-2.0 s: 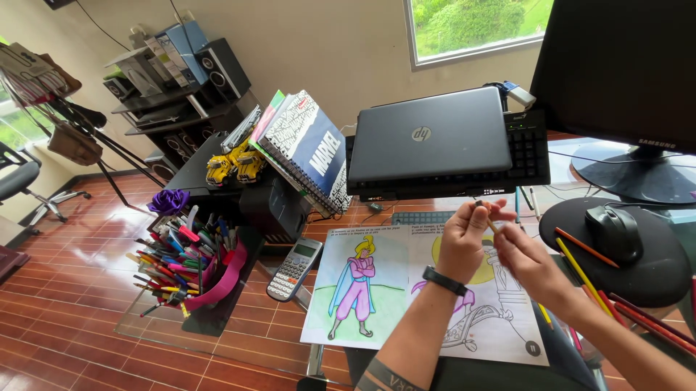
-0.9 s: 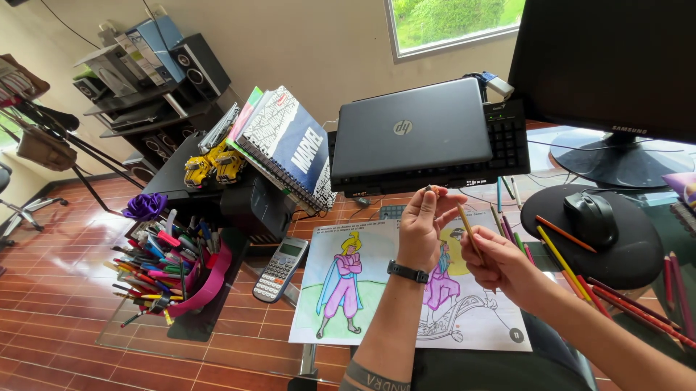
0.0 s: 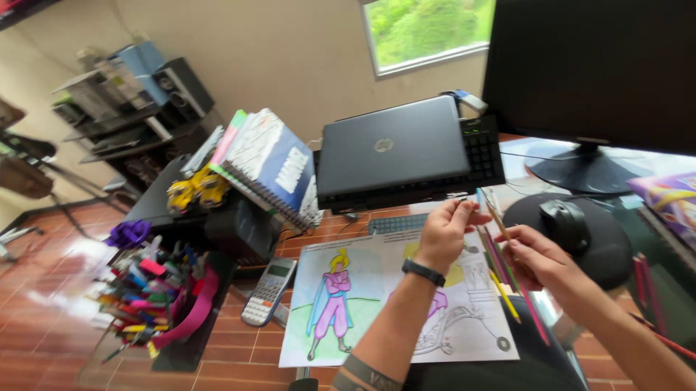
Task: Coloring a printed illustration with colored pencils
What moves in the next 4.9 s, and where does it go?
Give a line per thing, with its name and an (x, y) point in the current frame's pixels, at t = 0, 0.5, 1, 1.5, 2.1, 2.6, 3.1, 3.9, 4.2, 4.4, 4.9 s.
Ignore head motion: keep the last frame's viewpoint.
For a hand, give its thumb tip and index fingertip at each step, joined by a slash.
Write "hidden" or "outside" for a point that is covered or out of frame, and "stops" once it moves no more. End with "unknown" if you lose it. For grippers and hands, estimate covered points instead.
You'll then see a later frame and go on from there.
tan colored pencil: (503, 231) outside outside outside outside (685, 224) (405, 223) (405, 233) (410, 235) stops
small metal pencil sharpener: (462, 200) (655, 209) outside hidden hidden hidden hidden hidden hidden hidden hidden
left hand: (470, 201)/(477, 209) (665, 215)/(664, 232) outside outside outside (664, 224)/(685, 202) (427, 215)/(440, 224) (435, 249)/(433, 252) stops
right hand: (510, 243)/(494, 243) outside outside outside outside (670, 251)/(691, 203) (499, 241)/(490, 217) (481, 275)/(465, 252) (490, 266)/(474, 242) (470, 272)/(469, 249) (473, 269)/(470, 248)

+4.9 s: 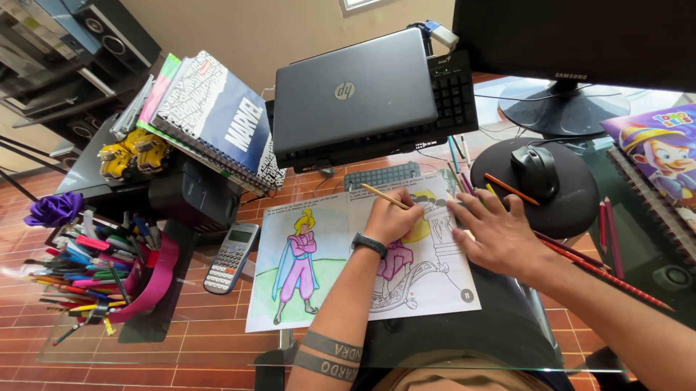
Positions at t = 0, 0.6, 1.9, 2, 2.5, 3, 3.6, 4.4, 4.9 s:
right hand: (453, 230)/(450, 207) (443, 248)/(446, 217) (444, 249)/(446, 217) (444, 248)/(445, 217) (454, 245)/(458, 214) (458, 246)/(455, 214) (445, 255)/(452, 217) (455, 249)/(452, 221) (455, 251)/(452, 222)

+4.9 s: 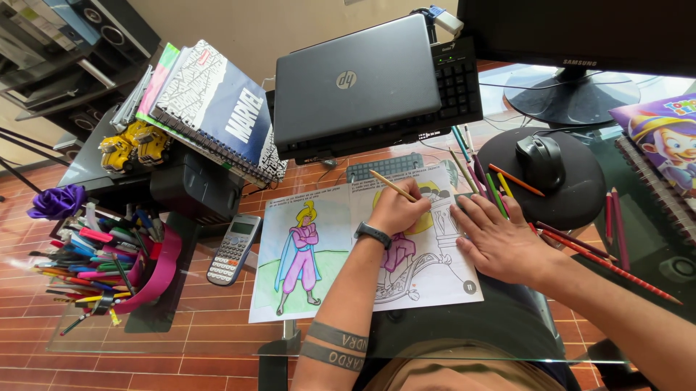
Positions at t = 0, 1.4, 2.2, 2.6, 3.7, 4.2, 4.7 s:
tan colored pencil: (396, 188) (394, 187) (394, 188) (395, 188) (385, 190) stops
left hand: (424, 204)/(421, 203) (421, 201)/(419, 201) (423, 201)/(420, 200) (426, 203)/(420, 202) (418, 179)/(414, 183) (419, 191)/(413, 198) (414, 209)/(411, 208)
right hand: (457, 241)/(455, 213) (457, 240)/(453, 212) (458, 240)/(454, 213) (457, 241)/(454, 212) (455, 241)/(452, 212) (441, 250)/(440, 218) (447, 252)/(450, 211)

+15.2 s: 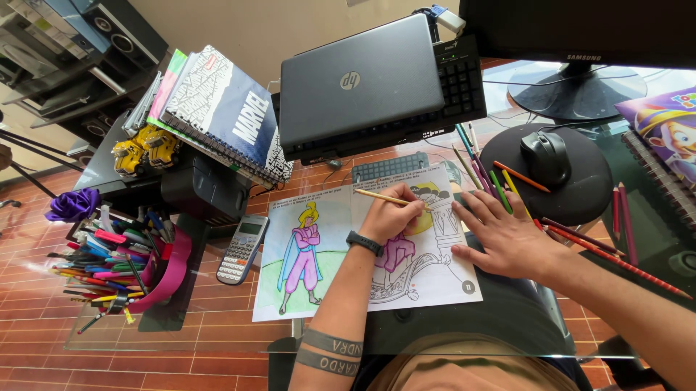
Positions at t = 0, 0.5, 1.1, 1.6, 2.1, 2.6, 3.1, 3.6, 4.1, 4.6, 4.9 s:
tan colored pencil: (386, 198) (401, 205) (401, 218) (398, 218) (399, 218) stops
left hand: (422, 206)/(420, 206) (432, 214)/(430, 213) (440, 226)/(437, 225) (436, 232)/(426, 234) stops

